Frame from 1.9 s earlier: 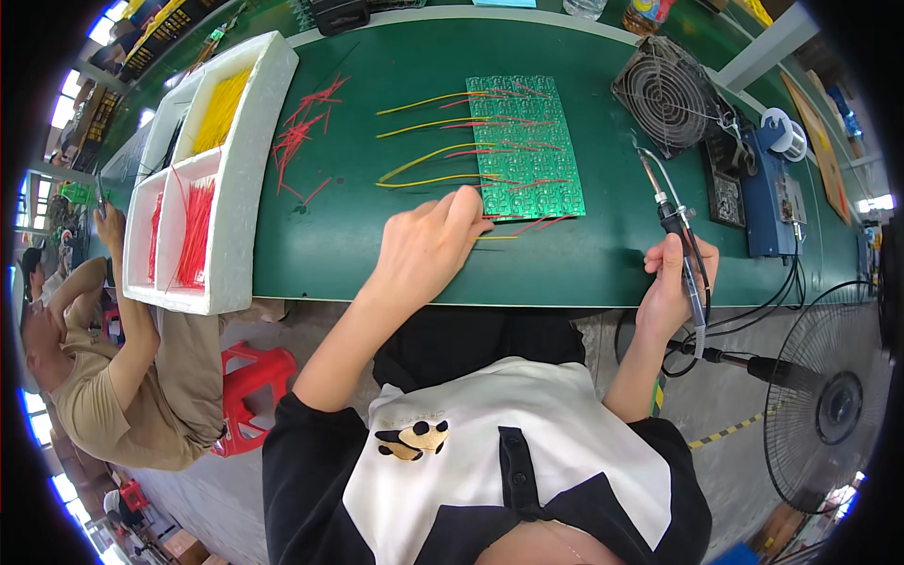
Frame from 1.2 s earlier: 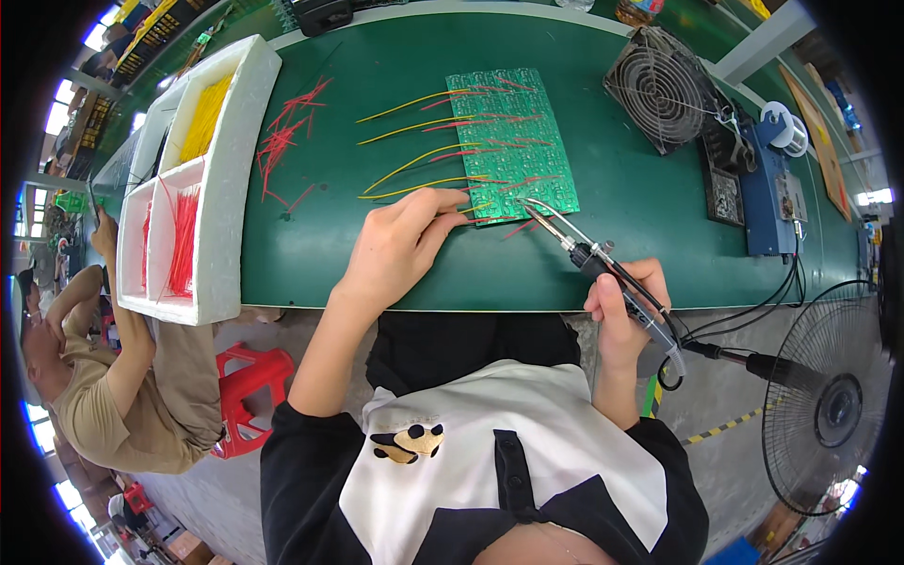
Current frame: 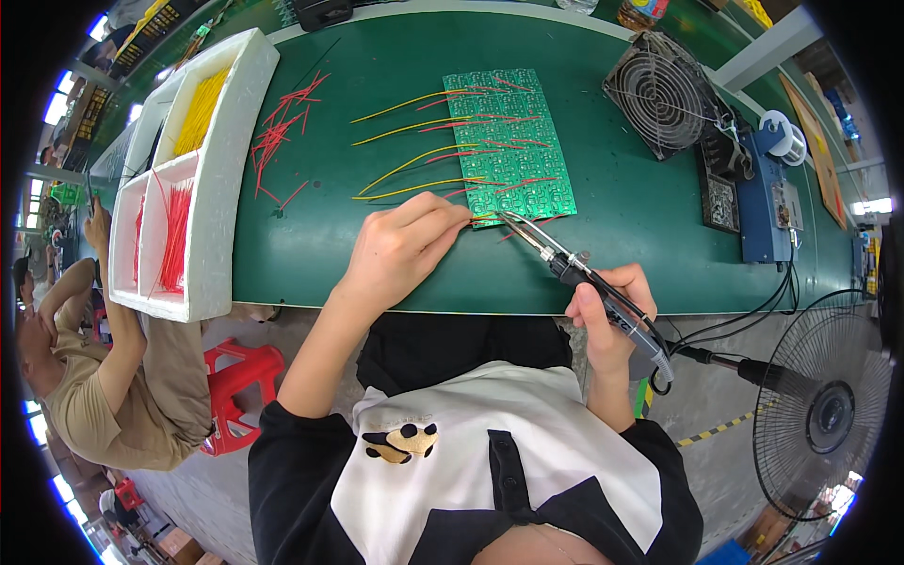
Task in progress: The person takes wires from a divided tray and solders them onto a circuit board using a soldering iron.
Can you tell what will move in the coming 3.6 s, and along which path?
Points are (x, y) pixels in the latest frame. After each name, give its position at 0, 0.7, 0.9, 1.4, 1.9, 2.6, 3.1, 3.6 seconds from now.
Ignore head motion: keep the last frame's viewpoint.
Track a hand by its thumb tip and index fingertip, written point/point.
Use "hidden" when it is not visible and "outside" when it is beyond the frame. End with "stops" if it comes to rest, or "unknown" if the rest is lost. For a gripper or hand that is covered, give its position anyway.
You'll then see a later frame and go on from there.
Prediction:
soldering iron: hidden (583, 278) (600, 270) (693, 230) (676, 223) (682, 222) (672, 229) (669, 225)
yellow wire: hidden (478, 218) (475, 217) (422, 228) stops
bunch of red wires: hidden hidden hidden hidden hidden (168, 223) (181, 224) (368, 38)

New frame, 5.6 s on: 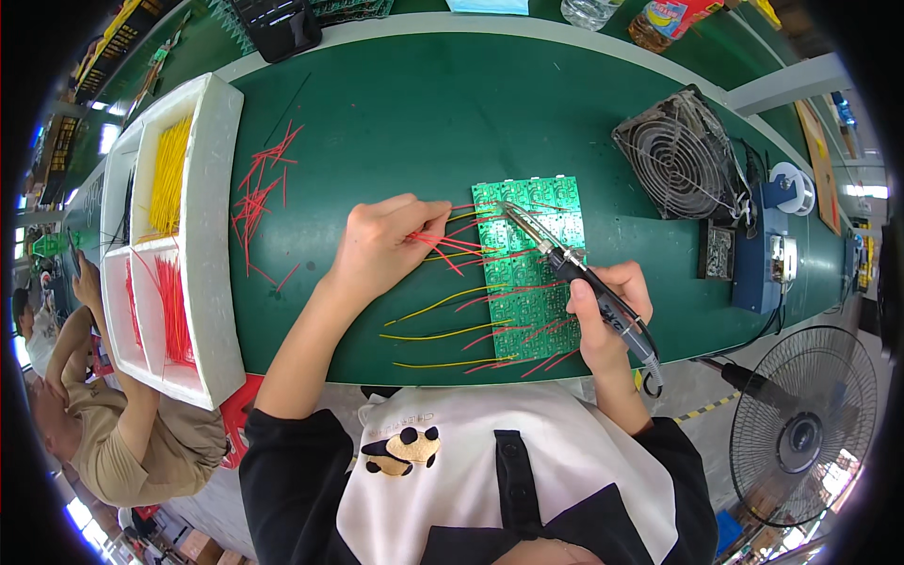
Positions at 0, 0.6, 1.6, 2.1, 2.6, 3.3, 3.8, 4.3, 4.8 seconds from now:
soldering iron: (576, 274) (671, 282) (609, 312) (583, 308) stops
bunch of red wires: (441, 242) (443, 236) (448, 247) (445, 255) (447, 249) (436, 244) (444, 263) (451, 245) (458, 254)
left hand: (437, 215)/(445, 207) (434, 219)/(443, 210) (438, 249)/(440, 245) (431, 254)/(434, 250) (435, 254)/(438, 250) (441, 250)/(442, 248) (445, 261)/(451, 247) (449, 248)/(458, 237) (449, 255)/(458, 242)
right hand: (573, 285)/(590, 281) (677, 295)/(684, 295) (619, 325)/(626, 318) (583, 319)/(599, 315) (588, 322)/(602, 318) (594, 323)/(610, 318) (585, 325)/(603, 319) stops

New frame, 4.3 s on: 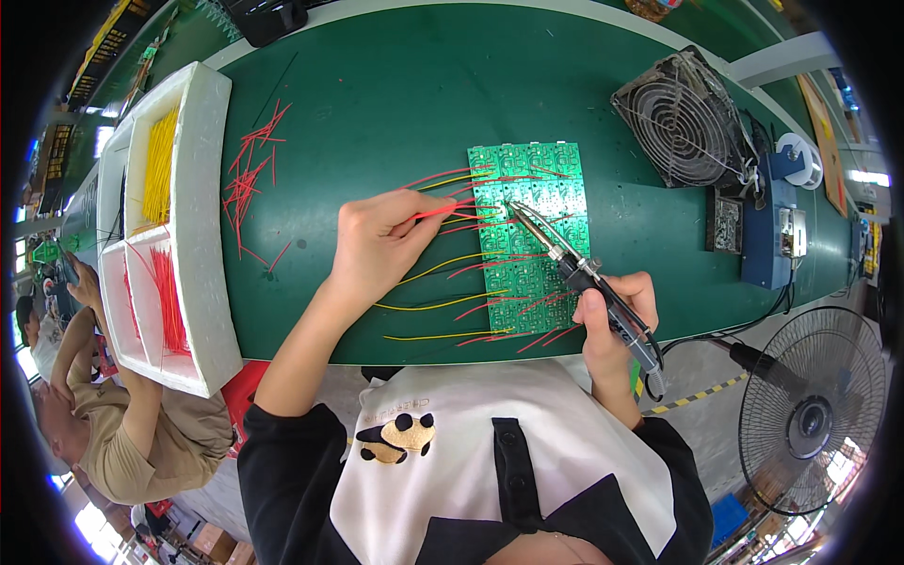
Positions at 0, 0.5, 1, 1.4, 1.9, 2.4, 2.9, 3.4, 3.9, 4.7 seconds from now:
soldering iron: (583, 277) (580, 278) (614, 282) (583, 281) (648, 272) (667, 279) (596, 304) (585, 306) (579, 309) (679, 299)
bunch of red wires: (438, 212) (446, 222) (447, 227) (442, 228) (432, 201) (375, 183) (430, 242) (432, 259) (432, 265) (423, 246)
left hand: (436, 216)/(445, 203) (437, 223)/(445, 209) (441, 223)/(447, 209) (443, 223)/(448, 209) (428, 212)/(434, 203) (369, 215)/(365, 212) (428, 249)/(431, 241) (429, 258)/(433, 246) (431, 260)/(432, 250) (402, 251)/(410, 240)
right hand: (582, 293)/(601, 289) (581, 294)/(601, 289) (619, 301)/(631, 292) (581, 298)/(603, 288) (635, 288)/(656, 286) (663, 286)/(674, 289) (595, 324)/(614, 311) (589, 320)/(605, 313) (584, 320)/(601, 317) (679, 304)/(685, 312)

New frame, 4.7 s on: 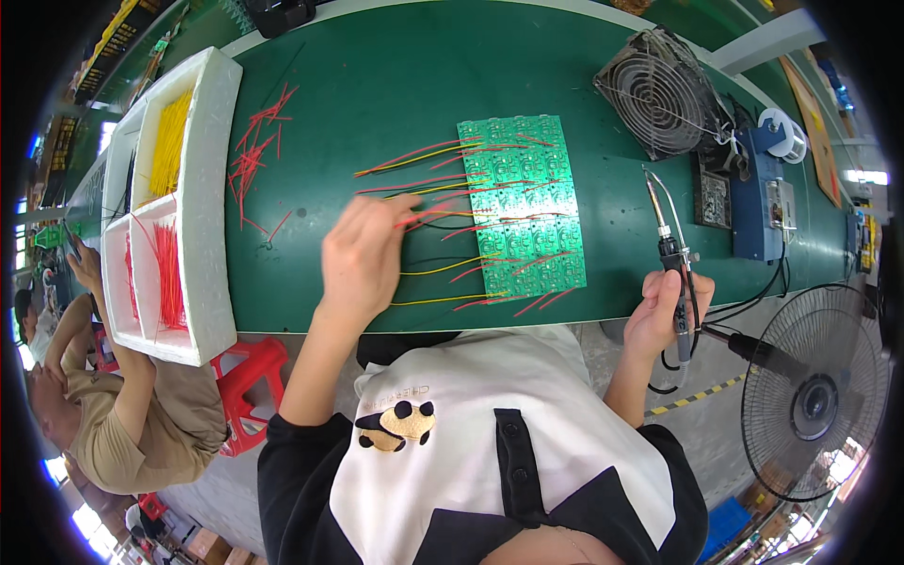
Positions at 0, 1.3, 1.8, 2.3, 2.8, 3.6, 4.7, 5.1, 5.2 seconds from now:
soldering iron: (674, 266) (594, 280) (591, 280) (583, 280) (630, 282) (661, 265) (602, 314) (581, 310) (581, 311)
bunch of red wires: (422, 215) (442, 226) (446, 222) (455, 221) (456, 222) (399, 228) (474, 249) stops
left hand: (402, 220)/(410, 208) (449, 228)/(447, 225) (442, 224)/(444, 218) (443, 223)/(448, 217) (447, 222)/(450, 216) (373, 229)/(367, 226) (455, 255)/(447, 257) stops
right hand: (675, 271)/(680, 279) (595, 292)/(615, 289) (594, 295)/(611, 290) (589, 291)/(605, 292) (638, 293)/(649, 291) (659, 273)/(670, 278) (599, 326)/(616, 322) (579, 325)/(597, 321) (580, 325)/(597, 322)

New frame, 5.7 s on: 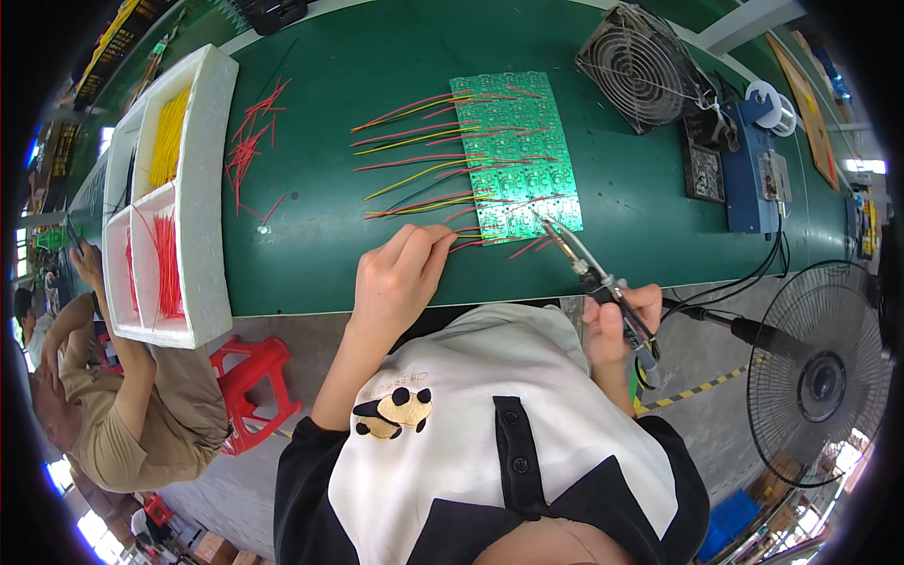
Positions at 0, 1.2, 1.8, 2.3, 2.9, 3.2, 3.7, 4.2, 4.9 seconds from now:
soldering iron: (603, 288) (581, 287) (617, 284) (650, 265) (644, 266) (642, 265) (597, 280) (593, 278) (602, 278)
right hand: (606, 310)/(620, 299) (583, 302)/(599, 297) (627, 299)/(637, 292) (666, 281)/(668, 277) (655, 279)/(662, 273) (653, 278)/(660, 272) (601, 296)/(616, 289) (598, 294)/(615, 288) (604, 292)/(622, 286)

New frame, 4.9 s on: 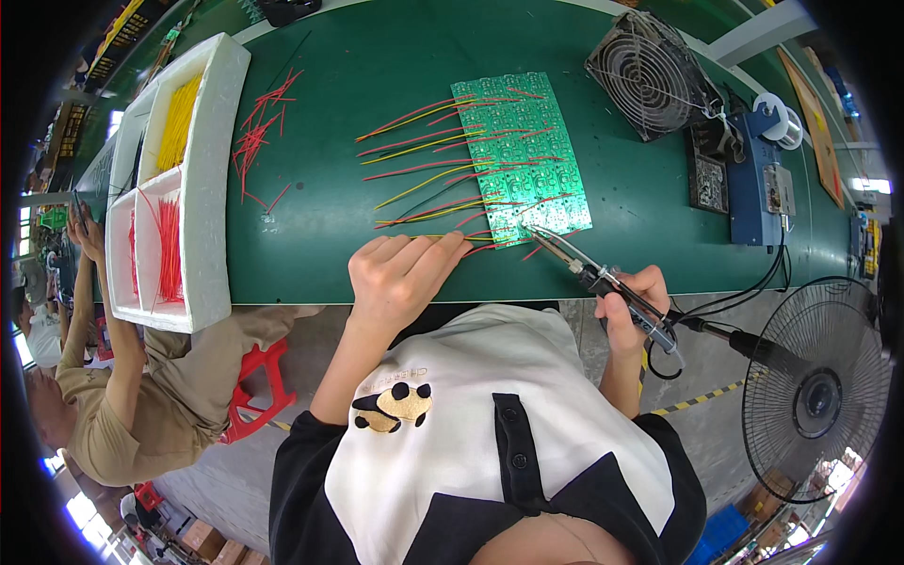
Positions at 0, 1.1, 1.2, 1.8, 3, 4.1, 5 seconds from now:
right hand: (605, 298)/(622, 293) (601, 303)/(614, 296) (601, 303)/(614, 296) (601, 301)/(616, 296) (623, 300)/(636, 292) stops

